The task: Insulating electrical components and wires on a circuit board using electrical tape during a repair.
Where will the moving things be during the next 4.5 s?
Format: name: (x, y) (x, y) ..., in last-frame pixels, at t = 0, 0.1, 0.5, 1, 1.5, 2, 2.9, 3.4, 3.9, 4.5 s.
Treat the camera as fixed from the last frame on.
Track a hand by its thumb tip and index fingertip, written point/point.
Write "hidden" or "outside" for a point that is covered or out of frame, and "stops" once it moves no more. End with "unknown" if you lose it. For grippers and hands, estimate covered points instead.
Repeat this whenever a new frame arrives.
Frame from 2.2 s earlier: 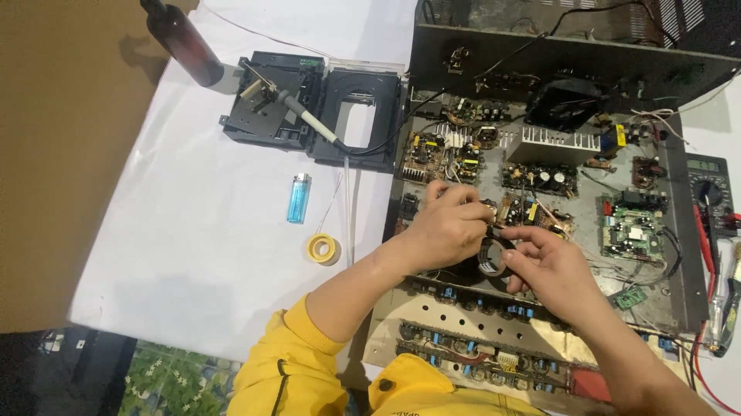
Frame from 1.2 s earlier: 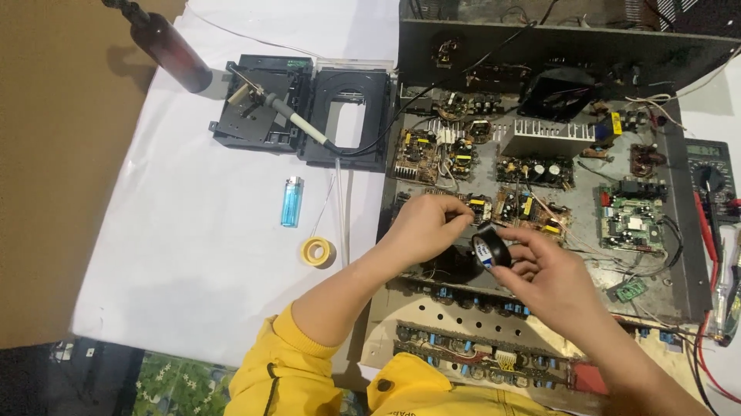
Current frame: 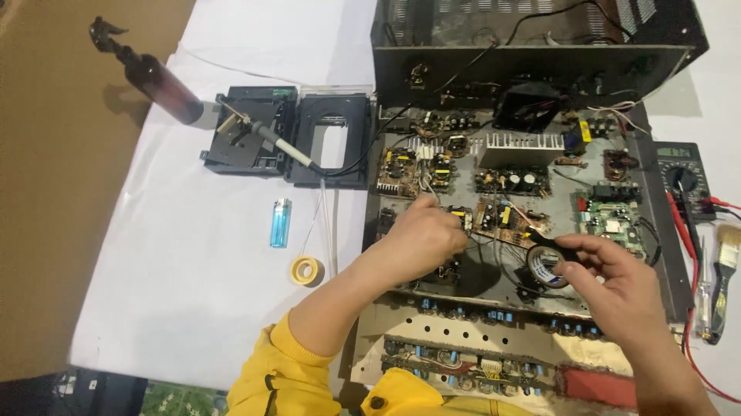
black electrical tape roll: (549, 263) (553, 264) (551, 270) (532, 266) (480, 258) (480, 257) (486, 252) (494, 257) (497, 270) (525, 263)
left hand: (463, 244)/(452, 251) (467, 243)/(468, 240) (464, 236)/(448, 244) (453, 233)/(439, 243) (462, 237)/(459, 239) (449, 215)/(449, 236) (468, 233)/(465, 222) (472, 248)/(471, 222) (488, 233)/(482, 247) (534, 332)/(511, 283)
right hand: (559, 266)/(557, 241) (562, 267)/(561, 244) (562, 277)/(557, 251) (537, 280)/(532, 251) (483, 273)/(488, 242) (484, 265)/(486, 238) (492, 258)/(491, 233) (504, 272)/(504, 239) (514, 281)/(505, 248) (534, 257)/(535, 238)

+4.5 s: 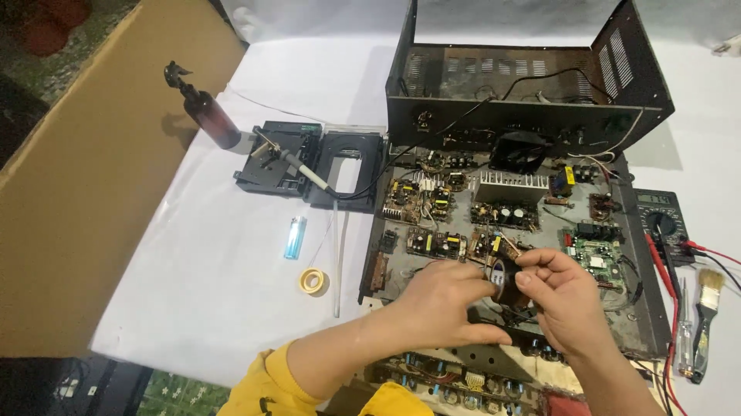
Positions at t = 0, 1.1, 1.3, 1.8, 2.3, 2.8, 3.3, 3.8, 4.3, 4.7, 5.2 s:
black electrical tape roll: (507, 281) (506, 237) (493, 234) (499, 233) (500, 230) (494, 231) (498, 223) (496, 228) (491, 232) (489, 233) (475, 242)
left hand: (507, 337)/(492, 296) (452, 272)/(446, 248) (455, 266)/(450, 255) (457, 271)/(454, 267) (456, 267)/(451, 261) (441, 270)/(443, 255) (447, 265)/(449, 263) (445, 257)/(444, 264) (450, 250)/(446, 255) (453, 255)/(435, 266) (447, 261)/(447, 261)
right hand: (518, 279)/(519, 262) (497, 229)/(497, 228) (487, 224)/(487, 219) (495, 221)/(494, 216) (496, 219)/(495, 214) (489, 224)/(491, 216) (491, 216)/(495, 213) (488, 221)/(491, 215) (483, 226)/(485, 219) (483, 227)/(484, 220) (473, 234)/(474, 226)

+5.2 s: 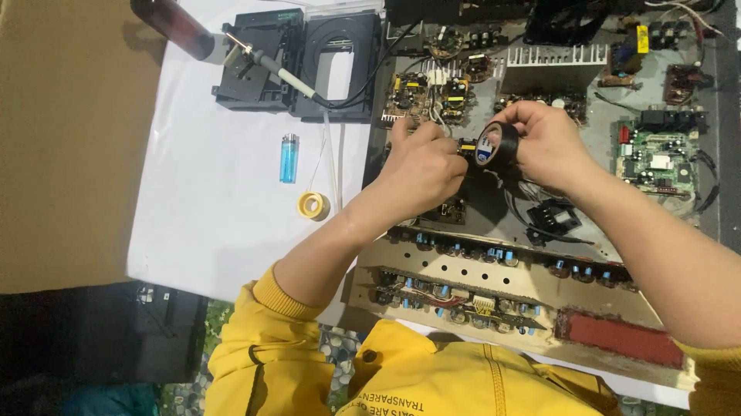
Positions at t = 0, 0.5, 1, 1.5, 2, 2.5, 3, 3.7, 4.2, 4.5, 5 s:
black electrical tape roll: (496, 146) (486, 154) (486, 153) (484, 156) (484, 155) (483, 152) (480, 154) (475, 175) (467, 179) stops
left hand: (459, 172)/(458, 172) (455, 173)/(454, 175) (459, 180)/(458, 179) (454, 177)/(453, 176) (453, 175)/(450, 173) (450, 165)/(453, 163) (458, 160)/(457, 160) (456, 160)/(461, 158) (462, 151)/(458, 151) (456, 149)/(453, 154) (451, 143)/(440, 155)
right hand: (492, 136)/(494, 125) (483, 146)/(487, 135) (483, 144)/(485, 135) (478, 144)/(483, 139) (479, 144)/(484, 138) (479, 141)/(484, 133) (474, 139)/(483, 126) (491, 148)/(487, 134) (483, 184)/(479, 143) (482, 185)/(477, 143) (477, 181)/(480, 148)

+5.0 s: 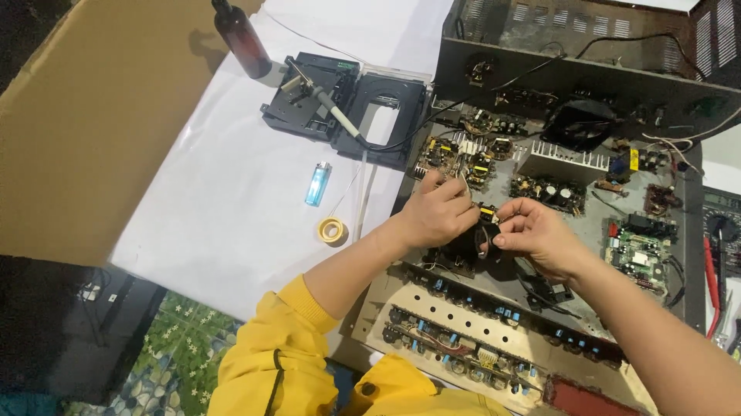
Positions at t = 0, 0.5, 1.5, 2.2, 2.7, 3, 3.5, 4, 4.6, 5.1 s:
black electrical tape roll: (486, 238) (485, 241) (482, 243) (487, 243) (487, 243) (487, 233) (491, 219) (492, 220) (502, 216) (506, 213)
thin red and black wire: hidden hidden hidden (488, 223) (488, 231) (488, 236) (492, 226) (494, 226) (504, 225) hidden
left hand: (480, 205)/(468, 213) (478, 211)/(478, 213) (491, 211)/(481, 224) (489, 206)/(491, 208) (478, 225)/(493, 222) (481, 217)/(478, 218) (481, 207)/(477, 210) (486, 205)/(482, 207) (506, 204)/(499, 201) (510, 208)/(502, 212)
right hand: (490, 243)/(496, 216) (495, 251)/(500, 225) (487, 262)/(495, 245) (503, 224)/(502, 225) (499, 231)/(501, 232) (500, 236)/(503, 237) (504, 239)/(507, 222) (507, 231)/(506, 224) (507, 231)/(505, 225) (511, 211)/(507, 214)

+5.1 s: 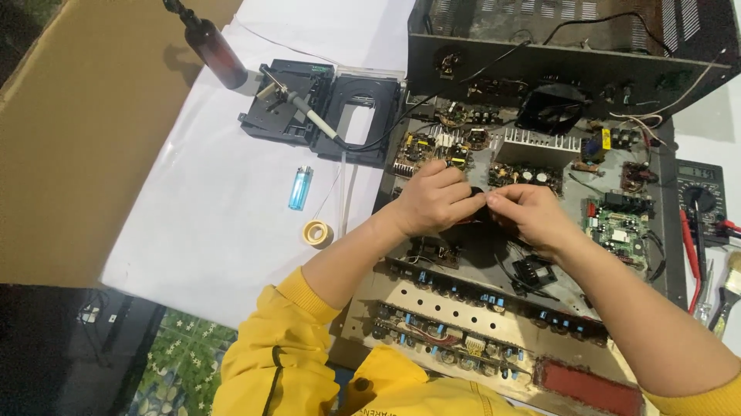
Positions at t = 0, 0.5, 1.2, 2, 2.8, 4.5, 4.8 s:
black electrical tape roll: (476, 201) (479, 192) (482, 198) (483, 191) (487, 212) (479, 203) (482, 203)
black scissors: hidden hidden hidden hidden outside hidden (506, 185)
left hand: (482, 197)/(475, 201) (463, 212)/(485, 202) (478, 203)/(466, 208) (470, 205)/(466, 206) (460, 228)/(476, 225) (459, 218)/(479, 184) (460, 222)/(475, 181)
right hand: (488, 199)/(485, 203) (487, 211)/(487, 185) (488, 202)/(497, 171) (487, 200)/(492, 171) outside unknown

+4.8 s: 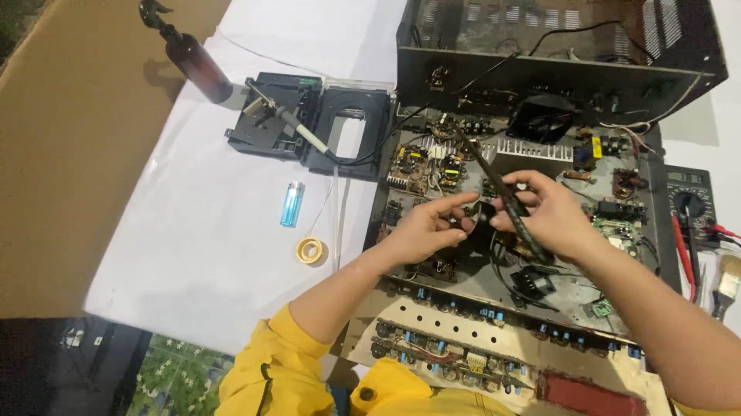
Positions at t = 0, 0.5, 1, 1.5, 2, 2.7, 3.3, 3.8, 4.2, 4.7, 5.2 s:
black electrical tape roll: (483, 216) (486, 214) (485, 218) (484, 214) (488, 211) (487, 219) (489, 213) (473, 203) (471, 202) (470, 203) (472, 209)
black scissors: (505, 196) (491, 208) (501, 199) (504, 190) (510, 188) (506, 187) (501, 189) (629, 234) (583, 251) (573, 249) (579, 254)
left hand: (461, 236)/(474, 194) (461, 238)/(472, 199) (453, 264)/(452, 237) (477, 238)/(467, 236) (473, 226)/(467, 223) (471, 232)/(471, 226) (490, 241)/(482, 220) (468, 226)/(476, 213) (465, 225)/(473, 212) (466, 224)/(473, 215) (466, 233)/(471, 216)
right hand: (499, 230)/(509, 181) (481, 226)/(493, 179) (485, 206)/(510, 170) (506, 193)/(518, 166) (506, 195)/(521, 166) (493, 200)/(521, 168) (493, 195)/(507, 167) (602, 249)/(580, 220) (577, 268)/(554, 248) (566, 262)/(542, 243) (573, 269)/(547, 249)

